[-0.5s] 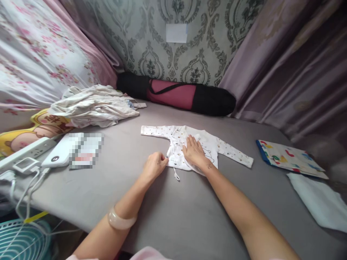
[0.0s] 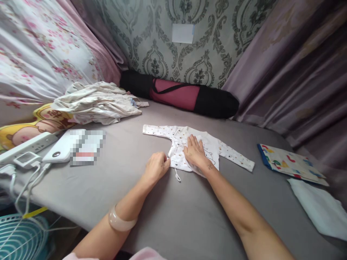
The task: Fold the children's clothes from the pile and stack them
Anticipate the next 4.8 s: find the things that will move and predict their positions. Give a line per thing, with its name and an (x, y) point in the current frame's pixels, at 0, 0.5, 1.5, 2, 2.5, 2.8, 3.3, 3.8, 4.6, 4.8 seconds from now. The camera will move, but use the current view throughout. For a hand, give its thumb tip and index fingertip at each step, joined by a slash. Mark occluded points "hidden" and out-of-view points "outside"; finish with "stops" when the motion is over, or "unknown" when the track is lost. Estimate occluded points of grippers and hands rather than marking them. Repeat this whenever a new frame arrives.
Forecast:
left hand: (167, 160)/(166, 163) (168, 160)/(166, 164) (166, 149)/(164, 151) (147, 130)/(144, 130) (145, 125)/(143, 125) (147, 124)/(143, 125) (176, 132)/(177, 133) (193, 134)/(192, 138) (198, 140)/(196, 138) (199, 140)/(197, 140)
right hand: (185, 147)/(188, 137) (176, 147)/(178, 137) (175, 136)/(177, 130) (171, 133)/(175, 127) (170, 133)/(178, 127) (169, 133)/(177, 127) (197, 134)/(194, 135) (194, 140)/(194, 140) (199, 148)/(195, 151) (211, 145)/(208, 143)

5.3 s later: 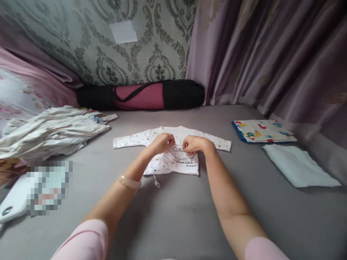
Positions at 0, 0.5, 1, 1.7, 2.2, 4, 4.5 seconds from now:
left hand: (173, 144)/(173, 144) (167, 167)/(170, 167) (166, 163)/(168, 162) (172, 157)/(172, 150) (185, 140)/(189, 136) (197, 146)/(195, 131) (195, 146)/(196, 133)
right hand: (188, 153)/(184, 154) (184, 165)/(182, 156) (186, 163)/(184, 162) (183, 181)/(178, 167) (227, 140)/(228, 140) (216, 111)/(216, 112) (191, 117)/(193, 118)

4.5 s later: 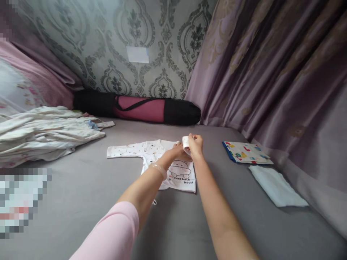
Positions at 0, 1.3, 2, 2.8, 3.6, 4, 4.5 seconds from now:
left hand: (190, 161)/(192, 149) (161, 148)/(165, 141) (164, 153)/(167, 147) (156, 143)/(158, 139) (113, 152)/(108, 153) (113, 153)/(110, 153) (109, 144)/(110, 142)
right hand: (189, 133)/(190, 134) (170, 152)/(172, 145) (173, 153)/(178, 146) (166, 153)/(166, 145) (158, 153)/(161, 145) (150, 147)/(151, 142) (142, 150)/(146, 142)

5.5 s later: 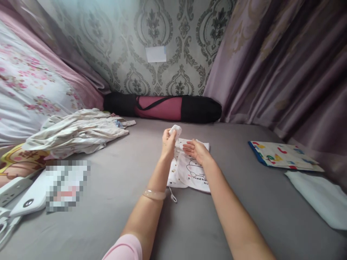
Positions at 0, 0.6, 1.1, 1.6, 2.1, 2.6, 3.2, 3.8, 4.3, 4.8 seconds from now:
left hand: (176, 130)/(176, 130) (168, 144)/(168, 136) (171, 150)/(173, 142) (185, 141)/(185, 137) (181, 147)/(179, 143) (178, 147)/(174, 142) (177, 148)/(175, 144) (174, 167)/(170, 154) (169, 172)/(166, 160) (158, 165)/(160, 170)
right hand: (193, 140)/(186, 143) (194, 146)/(194, 141) (200, 149)/(199, 142) (182, 151)/(180, 141) (183, 152)/(184, 144) (193, 150)/(197, 144) (196, 151)/(199, 145) (191, 151)/(197, 144) (183, 153)/(182, 145) (168, 150)/(168, 143)

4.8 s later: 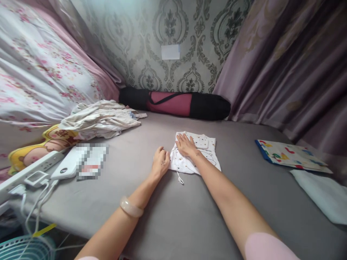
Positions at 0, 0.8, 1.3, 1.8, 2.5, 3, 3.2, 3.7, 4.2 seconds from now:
white patterned baby shirt: (195, 152) (194, 155) (194, 152) (194, 155) (195, 152) (197, 145) stops
left hand: (167, 153)/(169, 157) (171, 158)/(169, 162) (173, 156)/(170, 157) (177, 166)/(177, 162) (176, 158)/(178, 157) (178, 143)/(178, 144) (180, 136)/(180, 139) (181, 131)/(182, 133) (179, 132)/(179, 135)
right hand: (177, 140)/(177, 135) (183, 182)/(183, 185) (199, 176)/(196, 181) (222, 185)/(217, 179) (224, 168)/(217, 166) (224, 154)/(220, 153) (221, 146)/(219, 144) (216, 138)/(214, 136) (215, 139)/(215, 139)

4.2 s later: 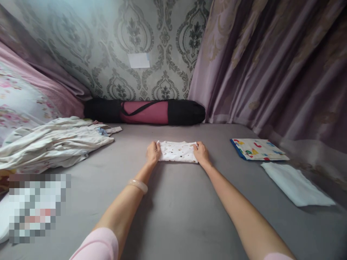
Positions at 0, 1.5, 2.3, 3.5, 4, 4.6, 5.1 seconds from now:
left hand: (159, 143)/(159, 146) (163, 156)/(164, 150) (155, 155)/(155, 151) (154, 154)/(155, 158) (154, 155)/(154, 156) (154, 154)/(156, 148) (154, 155)/(158, 147)
right hand: (195, 145)/(195, 144) (187, 150)/(186, 144) (172, 155)/(172, 147) (161, 144)/(161, 144) (162, 142)/(162, 142) (161, 148)/(158, 144) (160, 151)/(159, 144)

